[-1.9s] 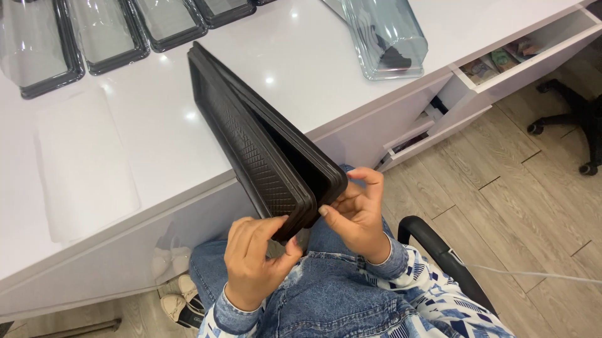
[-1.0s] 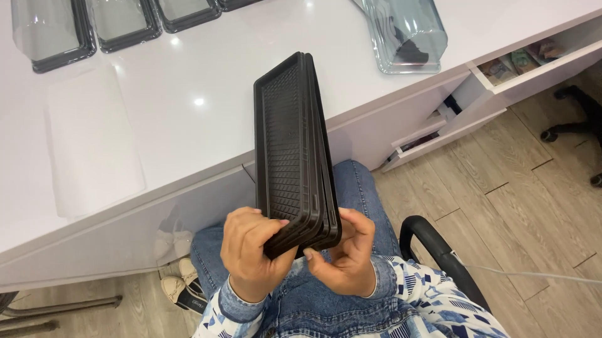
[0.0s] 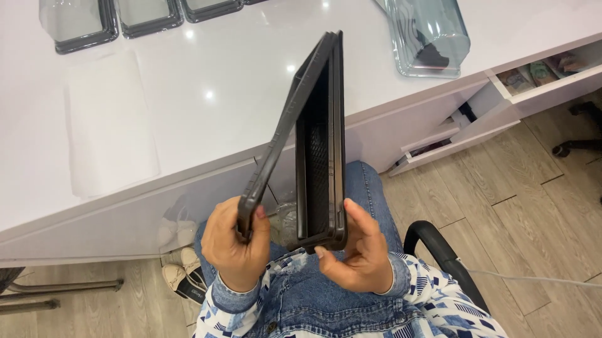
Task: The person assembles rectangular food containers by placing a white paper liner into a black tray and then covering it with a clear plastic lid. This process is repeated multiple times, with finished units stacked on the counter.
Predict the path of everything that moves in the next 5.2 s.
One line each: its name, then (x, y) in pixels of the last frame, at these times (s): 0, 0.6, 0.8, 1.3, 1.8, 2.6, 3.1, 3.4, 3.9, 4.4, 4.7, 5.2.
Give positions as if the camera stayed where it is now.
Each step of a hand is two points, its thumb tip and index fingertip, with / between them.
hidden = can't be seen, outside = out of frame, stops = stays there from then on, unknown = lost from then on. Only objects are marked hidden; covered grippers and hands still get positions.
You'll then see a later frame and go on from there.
black plastic tray: (285, 131) (238, 135) (213, 131) (223, 110) (273, 84) (279, 86) (267, 79) (237, 95) (209, 111) (208, 125) (214, 131) (212, 131)
stack of black plastic trays: (323, 150) (364, 137) (373, 128) (420, 90) (354, 52) (343, 45) stops
white paper liner: (111, 124) (111, 124) (111, 124) (111, 124) (111, 124) (233, 73) (279, 74) (243, 95) (213, 111) (205, 112) (212, 121) (208, 124)
left hand: (256, 207)/(250, 203) (222, 206)/(198, 192) (194, 201)/(169, 189) (221, 184)/(212, 166) (292, 161)/(275, 120) (269, 125)/(269, 114) (317, 143)/(300, 112) (236, 169)/(232, 140) (239, 157)/(210, 126) (243, 159)/(212, 130) (236, 161)/(209, 132) (180, 184)/(175, 176)
right hand: (320, 251)/(351, 202) (395, 219)/(439, 163) (418, 211)/(462, 156) (474, 138)/(527, 118) (400, 112)/(429, 94) (344, 160)/(344, 151) (352, 165)/(348, 158) (359, 162)/(354, 156) (287, 58)/(278, 44) (284, 88)/(275, 74) (279, 115)/(277, 108) (273, 101)/(275, 105)

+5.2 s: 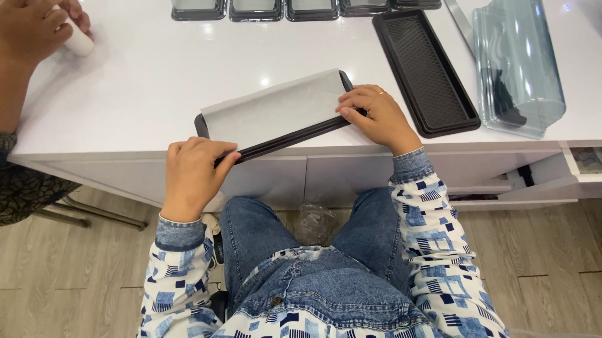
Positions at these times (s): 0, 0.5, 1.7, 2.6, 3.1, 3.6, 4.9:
left hand: (236, 155)/(234, 147) (226, 155)/(216, 154) (263, 149)/(263, 142) (239, 107)/(227, 105) (238, 104)/(235, 102) (234, 100)/(231, 99) (253, 154)/(246, 139)
right hand: (339, 108)/(339, 112) (333, 122)/(337, 109) (294, 117)/(297, 121) (306, 105)/(302, 95) (276, 119)/(274, 115) (297, 95)/(297, 94) (304, 131)/(304, 123)

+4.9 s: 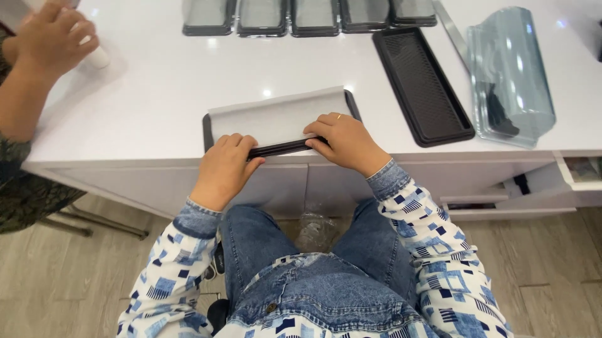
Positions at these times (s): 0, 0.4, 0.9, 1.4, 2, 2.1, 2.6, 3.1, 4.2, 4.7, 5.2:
black plastic tray: (281, 126) (292, 121) (297, 124) stops
white paper liner: (278, 119) (295, 118) stops
stack of clear plastic lids: (510, 77) (507, 74) (578, 93) (480, 153) (432, 152) (422, 146) (404, 145) (553, 154) (496, 88) stops
clear plastic lid: hidden hidden hidden hidden (398, 153) (396, 143) (380, 139) (405, 145) (322, 186) (303, 139) (294, 106)
left hand: (260, 163)/(253, 148) (278, 155)/(268, 136) (361, 200)/(355, 176) (434, 243)/(434, 221) (400, 238)/(407, 222) (398, 242)/(408, 221) (374, 244)/(386, 239) (329, 235)/(338, 231) (167, 202)/(233, 171) (183, 192)/(179, 151) (243, 149)/(187, 109)
right hand: (310, 140)/(309, 133) (495, 96)/(563, 80) (547, 161)/(589, 162) (455, 241)/(489, 214) (427, 244)/(442, 212) (419, 247)/(437, 215) (392, 254)/(429, 228) (490, 225)/(539, 224) (400, 199)/(422, 134) (395, 154)/(397, 116) (369, 113)/(380, 82)

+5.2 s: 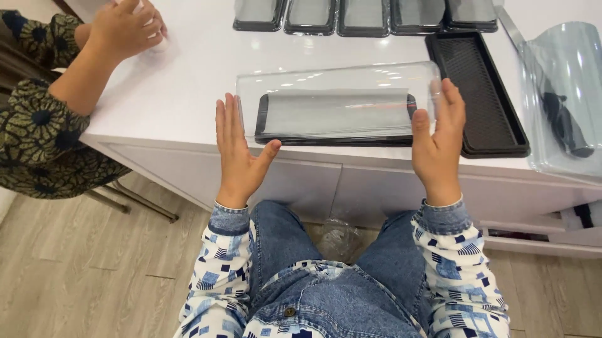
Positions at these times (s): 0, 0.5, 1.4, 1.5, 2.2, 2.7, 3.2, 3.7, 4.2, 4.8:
black plastic tray: (337, 119) (337, 114) (331, 139) (328, 147) (323, 168) (339, 177) (362, 164) (350, 195) (347, 200) (344, 154)
white paper liner: (337, 114) (336, 108) (330, 132) (327, 139) (323, 159) (339, 163) hidden hidden hidden (353, 146)
clear plastic lid: (339, 101) (338, 102) (332, 126) (330, 132) (325, 156) (343, 159) (354, 158) (367, 156) (356, 165) (357, 141)
left hand: (282, 141)/(234, 96) (288, 120)/(260, 93) (283, 168)/(251, 124) (276, 174)/(250, 125) (245, 163)/(247, 149) (257, 157)/(251, 161) (252, 161)/(251, 170) (262, 182)/(253, 137) (258, 182)/(263, 152) (282, 165)/(283, 136)
right hand: (419, 114)/(434, 83) (401, 100)/(412, 88) (381, 147)/(416, 112) (390, 156)/(412, 122) (423, 172)/(419, 144) (443, 164)/(445, 160) (498, 170)/(488, 177) (445, 211)/(470, 162) (457, 198)/(450, 172) (381, 208)/(398, 203)

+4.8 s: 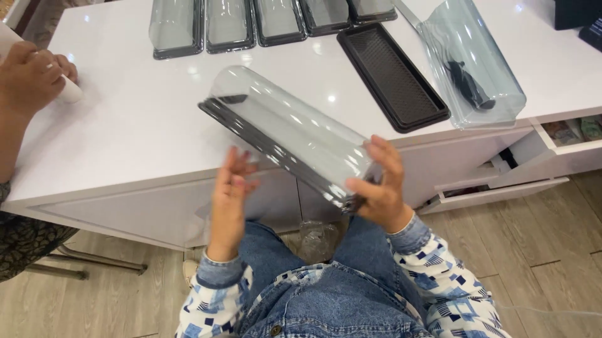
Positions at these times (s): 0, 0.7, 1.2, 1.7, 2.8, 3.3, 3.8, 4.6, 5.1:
black plastic tray: (287, 150) (271, 70) outside outside outside outside outside stops
stack of black plastic trays: (392, 76) (392, 76) (392, 76) (392, 76) (392, 76) (392, 76) (392, 76) (338, 102) (322, 108)
white paper liner: (293, 141) (271, 72) outside outside outside outside outside stops
clear plastic lid: (293, 134) (282, 54) outside outside outside outside outside stops
left hand: (233, 176)/(229, 149) (255, 119)/(253, 110) outside outside outside outside (354, 110)/(360, 75) (277, 130)/(273, 109) (268, 128)/(262, 115)
right hand: (336, 193)/(348, 183) (314, 161)/(339, 136) (332, 113)/(345, 88) (330, 112)/(345, 91) (334, 108)/(345, 93) (334, 108)/(343, 96) (338, 114)/(356, 88) (358, 117)/(355, 114) (355, 118)/(360, 108)

